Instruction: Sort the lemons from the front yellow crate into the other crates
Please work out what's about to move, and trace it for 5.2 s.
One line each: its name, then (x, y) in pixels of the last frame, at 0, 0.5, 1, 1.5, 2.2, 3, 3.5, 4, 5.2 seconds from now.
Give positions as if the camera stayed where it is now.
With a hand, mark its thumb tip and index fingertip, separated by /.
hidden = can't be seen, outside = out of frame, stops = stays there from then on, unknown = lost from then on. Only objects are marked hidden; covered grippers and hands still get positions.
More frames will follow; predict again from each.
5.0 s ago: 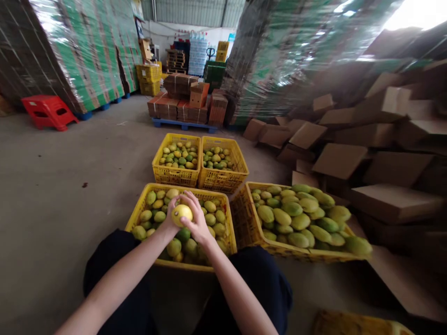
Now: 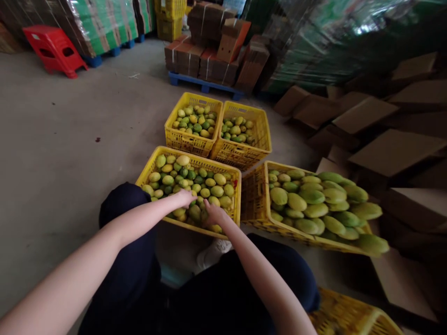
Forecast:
light green lemon: hidden (235, 182) (235, 173) (225, 168) (221, 176) (214, 178) (214, 176) (219, 171) (225, 176)
pale yellow-green lemon: hidden hidden (204, 206) (176, 145) (199, 172) (195, 177) (194, 169) (196, 165) (196, 166)
left hand: (186, 208)/(194, 200) (193, 216)/(201, 217) (197, 212)/(211, 207) (168, 139)/(180, 141) (204, 180)/(206, 163) (198, 163)/(203, 172) (195, 157)/(198, 158) (202, 180)/(199, 155) (196, 153)/(205, 154)
right hand: (205, 228)/(203, 200) (224, 182)/(234, 176) (221, 177)/(237, 170) (214, 171)/(227, 167) (209, 180)/(223, 165) (217, 164)/(209, 180) (207, 174)/(212, 170) (206, 179)/(222, 164) (232, 165)/(225, 167)

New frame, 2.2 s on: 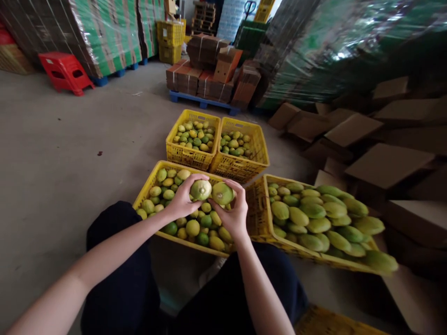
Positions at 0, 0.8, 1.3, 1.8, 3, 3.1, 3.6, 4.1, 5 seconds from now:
light green lemon: (222, 194) (215, 195) (215, 193) (220, 189) (225, 194) (226, 194) (221, 192) (214, 194) (201, 197)
pale yellow-green lemon: (200, 190) (196, 194) (195, 185) (197, 182) (197, 182) (197, 183) (195, 190) (199, 195) (220, 203)
left hand: (205, 198)/(207, 181) (199, 180)/(204, 188) (196, 174)/(199, 175) (204, 198)/(200, 172) (197, 170)/(206, 170) (196, 171)/(206, 171) (193, 177)/(201, 172) (200, 179)/(207, 173) (202, 179)/(209, 191)
right hand: (210, 198)/(224, 183) (218, 182)/(210, 197) (209, 191)/(213, 187) (207, 197)/(222, 182) (232, 183)/(225, 184) (232, 183)/(225, 184) (224, 186)/(223, 181) (185, 201)/(199, 184) (238, 192)/(218, 193)

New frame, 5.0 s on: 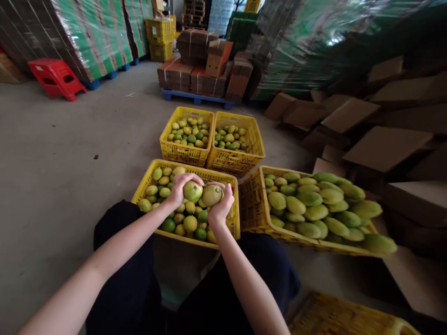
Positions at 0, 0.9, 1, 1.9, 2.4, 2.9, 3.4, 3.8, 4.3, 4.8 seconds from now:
light green lemon: (192, 192) (183, 192) (183, 189) (184, 182) (193, 174) (196, 178) (182, 171) (180, 173) (184, 176) (184, 184)
pale yellow-green lemon: (212, 195) (202, 195) (201, 193) (208, 184) (213, 182) (215, 189) (212, 175) (207, 186) (216, 184) (213, 188)
left hand: (191, 173)/(199, 185) (182, 178)/(186, 181) (181, 178)/(185, 179) (179, 175)/(185, 174) (187, 166)/(195, 172) (201, 193)/(194, 169) (190, 181)/(178, 163) (188, 181)/(176, 164) (191, 188)/(187, 167) (185, 167)/(187, 172)
right hand: (229, 183)/(209, 187) (213, 179)/(200, 188) (210, 176)/(202, 183) (211, 178)/(208, 177) (214, 173)/(213, 175) (231, 179)/(217, 178) (221, 176)/(217, 172) (213, 176)/(205, 176) (202, 185)/(219, 174) (228, 174)/(213, 176)

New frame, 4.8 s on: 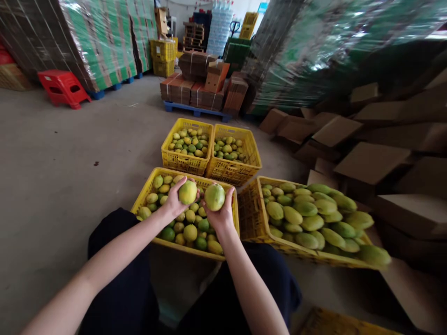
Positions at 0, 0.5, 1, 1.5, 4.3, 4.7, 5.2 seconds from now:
light green lemon: (187, 193) (181, 201) (177, 190) (178, 193) hidden hidden hidden
pale yellow-green lemon: (214, 197) (214, 211) (207, 198) (215, 196) (232, 164) hidden hidden
left hand: (188, 176)/(190, 181) (183, 175)/(183, 191) (172, 180)/(179, 175) (176, 174)/(183, 169) (164, 204)/(164, 199) (156, 210)/(156, 207) (161, 222)/(162, 216)
right hand: (228, 183)/(214, 185) (222, 184)/(211, 199) (213, 190)/(204, 187) (223, 185)/(217, 180) (240, 156)/(236, 158) (227, 187)/(233, 187) (207, 192)/(210, 187)

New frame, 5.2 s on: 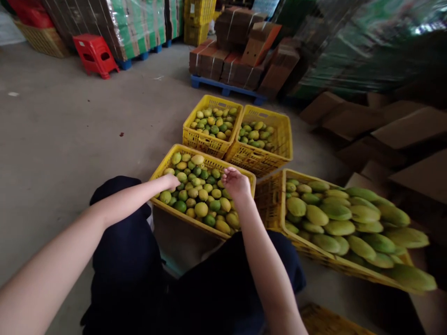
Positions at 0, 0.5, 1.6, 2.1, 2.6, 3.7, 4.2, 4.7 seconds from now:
bumpy yellow lemon: hidden hidden (230, 173) (232, 167) (242, 165) (242, 159) stops
left hand: (177, 194)/(178, 190) (182, 197)/(182, 186) (188, 197)/(185, 196) (188, 201)/(184, 195) unknown
right hand: (227, 173)/(231, 168) (215, 179)/(213, 175) (239, 167)/(227, 165) (240, 159)/(231, 159) (255, 152)/(239, 157) (247, 161)/(243, 156) (244, 161)/(243, 155) (227, 168)/(248, 152)

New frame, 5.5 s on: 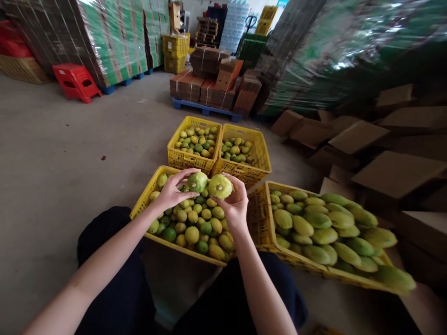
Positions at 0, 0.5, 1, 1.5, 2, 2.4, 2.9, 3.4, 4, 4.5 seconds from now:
bumpy yellow lemon: (220, 187) (220, 187) (218, 187) (217, 187) (215, 187) (208, 194) (211, 195) (215, 197) (216, 201) (207, 198)
bumpy green lemon: (197, 182) (197, 182) (196, 182) (195, 181) (194, 181) (191, 185) (191, 186) (189, 194) (183, 189) (184, 185)
left hand: (202, 196)/(200, 173) (200, 194)/(200, 174) (199, 193)/(200, 175) (197, 191)/(199, 176) (193, 192)/(200, 176) (195, 179)/(197, 178) (190, 179)/(197, 175) (190, 179)/(195, 180) (181, 181)/(187, 177) (182, 177)/(192, 181)
right hand: (211, 196)/(226, 177) (210, 196)/(225, 177) (210, 196)/(224, 177) (208, 196)/(223, 177) (206, 197)/(220, 179) (207, 191)/(209, 185) (219, 187)/(211, 190) (223, 188)/(216, 190) (222, 188)/(217, 192) (212, 190)/(206, 190)

